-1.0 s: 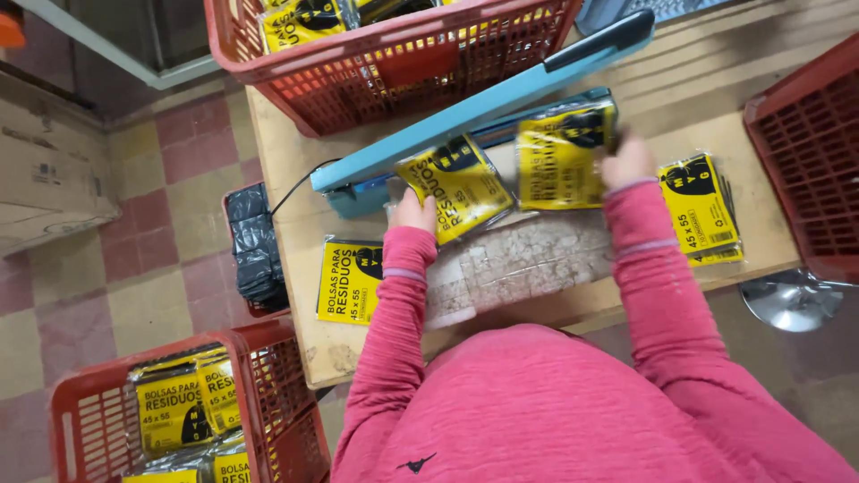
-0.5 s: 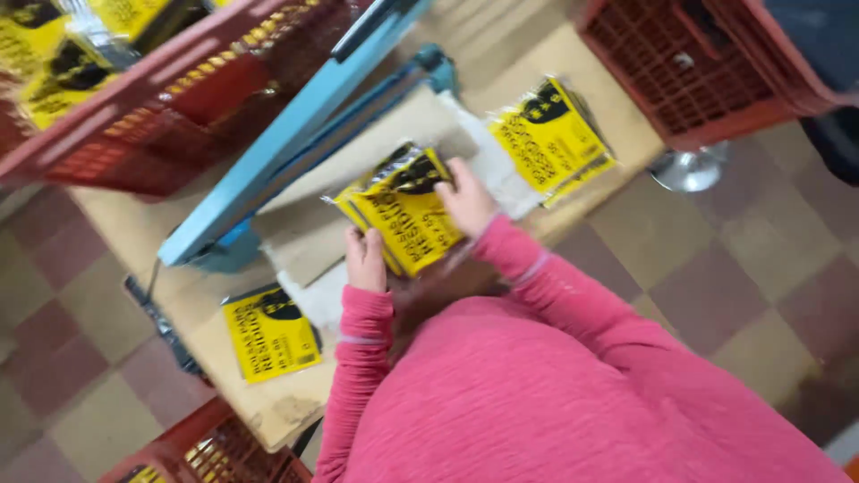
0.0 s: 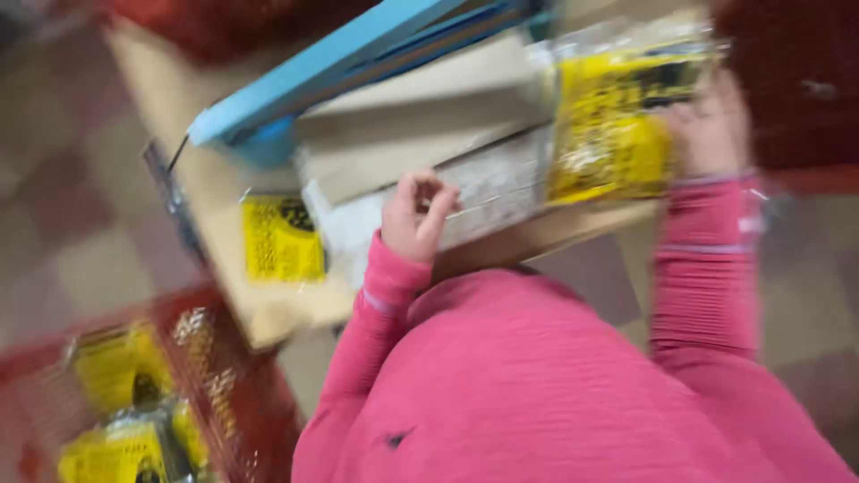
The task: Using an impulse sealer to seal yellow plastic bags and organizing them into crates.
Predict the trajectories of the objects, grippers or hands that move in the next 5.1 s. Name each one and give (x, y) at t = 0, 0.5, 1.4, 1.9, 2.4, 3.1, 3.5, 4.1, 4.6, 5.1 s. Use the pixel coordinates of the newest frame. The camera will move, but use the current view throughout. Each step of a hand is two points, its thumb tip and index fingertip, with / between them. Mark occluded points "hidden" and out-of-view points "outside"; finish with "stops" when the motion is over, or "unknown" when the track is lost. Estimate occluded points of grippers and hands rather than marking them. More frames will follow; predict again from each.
yellow packet of trash bags: (628, 118) hidden hidden hidden hidden (685, 93) stops
yellow packet of trash bags: (283, 237) (319, 195) (247, 325) (277, 272) (353, 195) (529, 129) (504, 106) (494, 72) (488, 83) (487, 82)
yellow packet of trash bags: (121, 456) (121, 456) (121, 456) (122, 415) (93, 468) (377, 166) (394, 140) (368, 113) stops
left hand: (439, 192)/(430, 180) (307, 189)/(269, 185) (191, 351)/(172, 341) (189, 374)/(192, 367) (26, 456)/(17, 453) (303, 136)/(287, 139) (331, 92)/(321, 93) (437, 131)/(405, 86) (422, 124)/(390, 77) (421, 124)/(389, 76)

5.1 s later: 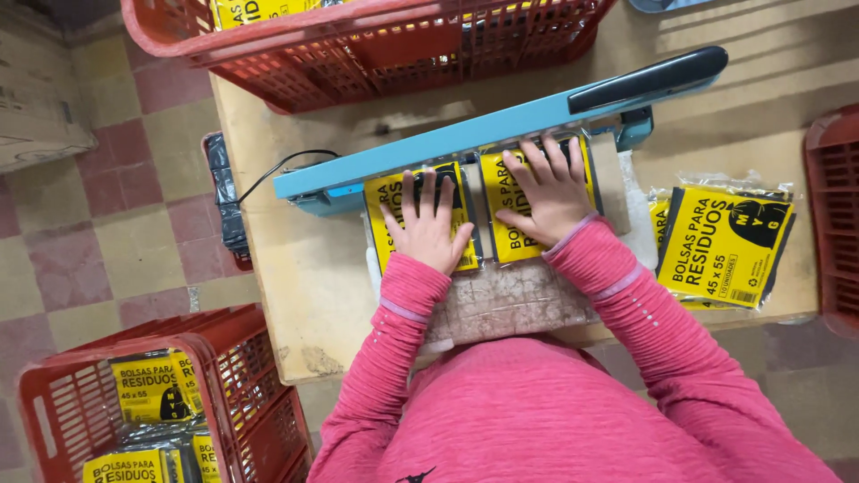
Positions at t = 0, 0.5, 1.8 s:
blue impulse sealer: (494, 140) (491, 144) (465, 142)
left hand: (470, 226)/(446, 180) (448, 221)/(411, 179) (406, 250)/(391, 230)
right hand: (498, 215)/(509, 155) (544, 136)/(557, 108) (520, 118)/(538, 100)

